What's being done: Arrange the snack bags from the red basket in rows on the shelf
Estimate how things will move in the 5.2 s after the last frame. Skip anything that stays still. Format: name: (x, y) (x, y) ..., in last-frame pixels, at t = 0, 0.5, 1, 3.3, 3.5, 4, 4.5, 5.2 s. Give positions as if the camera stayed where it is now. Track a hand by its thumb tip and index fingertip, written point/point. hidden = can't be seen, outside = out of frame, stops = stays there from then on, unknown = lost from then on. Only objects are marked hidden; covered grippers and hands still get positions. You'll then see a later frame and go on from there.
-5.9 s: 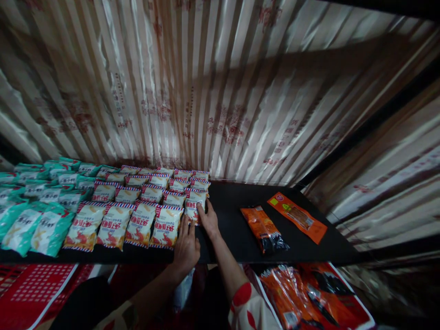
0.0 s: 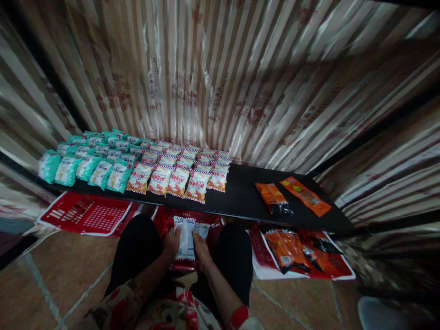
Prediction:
left hand: (180, 227)/(180, 234) (177, 227)/(179, 233) (178, 229)/(179, 235) (182, 239)/(182, 238) (183, 240)/(182, 239) (177, 243)/(170, 230) (183, 248)/(188, 239) (181, 258)/(190, 242)
right hand: (193, 230)/(188, 233) (185, 239)/(187, 234) (192, 236)/(200, 235) (195, 230)/(196, 234) (194, 232)/(193, 235) stops

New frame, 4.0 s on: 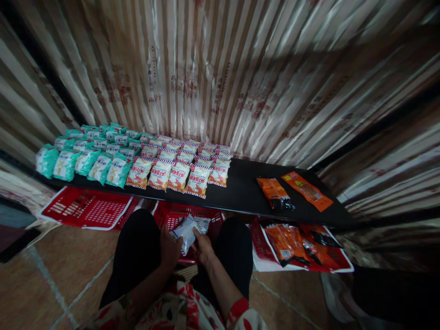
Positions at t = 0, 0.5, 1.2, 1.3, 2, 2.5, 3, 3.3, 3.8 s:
left hand: (178, 237)/(171, 224) (184, 242)/(189, 233) (182, 251)/(191, 236) (181, 251)/(191, 236) (180, 244)/(187, 231) (181, 237)/(186, 228) (182, 232)/(187, 226) (182, 230)/(185, 231) (183, 227)/(183, 229)
right hand: (193, 228)/(194, 230) (193, 227)/(193, 232) (192, 226)/(192, 231) (192, 225)/(192, 230) (194, 225)/(198, 223) (195, 225)/(199, 220) (194, 223)/(189, 220) (189, 229)/(185, 227) (189, 230)/(186, 230)

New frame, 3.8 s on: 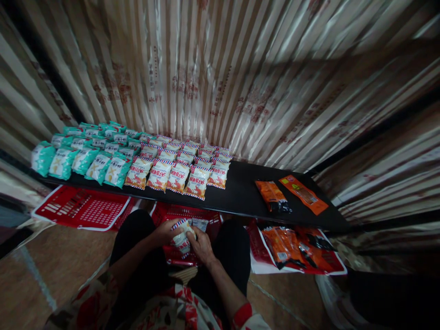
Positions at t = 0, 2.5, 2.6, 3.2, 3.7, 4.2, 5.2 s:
white shrimp snack bag with striped edges: (182, 237) (207, 216) (208, 215) (219, 206) (224, 198) (224, 187) (218, 183)
left hand: (182, 229)/(182, 231) (205, 220)/(203, 215) (206, 219)/(204, 213) (212, 218)/(211, 205) (217, 208)/(215, 196) (215, 209)/(219, 195) (212, 208)/(216, 195)
right hand: (188, 232)/(185, 232) (212, 221)/(211, 213) (213, 221)/(214, 212) (223, 212)/(225, 205) (227, 202)/(229, 197) (227, 193)/(230, 189) (222, 188)/(224, 184)

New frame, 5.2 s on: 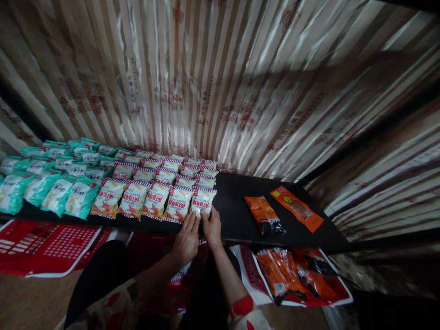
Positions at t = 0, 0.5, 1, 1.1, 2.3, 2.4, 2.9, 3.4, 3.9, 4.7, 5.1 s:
white shrimp snack bag with striped edges: (205, 183) (205, 183) (205, 183) (205, 183) (205, 183) (205, 183) (205, 183) (205, 183) (205, 183) (205, 183) (215, 166)
left hand: (194, 235)/(199, 219) (193, 237)/(199, 220) (196, 258)/(203, 250) (195, 259)/(202, 251) (204, 161)/(205, 165) (203, 160)/(204, 163) (204, 161)/(205, 162) (205, 161)/(206, 163) (203, 164)/(203, 169) (204, 165)/(206, 165) (204, 165)/(207, 165)
right hand: (204, 210)/(208, 204) (204, 213)/(212, 205) (205, 239)/(206, 231) (204, 241)/(204, 232) (221, 171)/(220, 171) (221, 170)/(219, 170) (216, 169)/(216, 170) unknown

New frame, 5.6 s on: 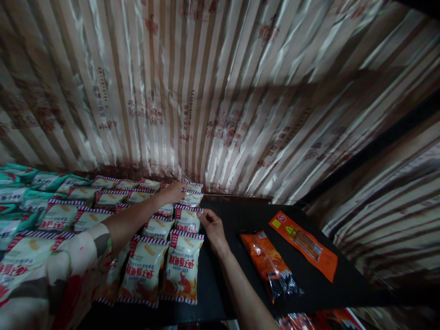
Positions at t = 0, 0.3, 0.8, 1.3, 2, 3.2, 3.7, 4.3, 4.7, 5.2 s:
left hand: (183, 194)/(187, 193) (184, 194)/(187, 193) (184, 193)/(187, 193) (182, 189)/(184, 188) (177, 206)/(178, 210) (179, 206)/(180, 209) (181, 209)/(183, 207) stops
right hand: (199, 214)/(199, 218) (198, 214)/(197, 218) (197, 214)/(197, 212) (198, 214)/(197, 212) (199, 216)/(200, 215) (197, 217)/(194, 219) (197, 215)/(195, 215) (199, 215)/(197, 216) (201, 227)/(201, 224) (192, 248)/(198, 243)

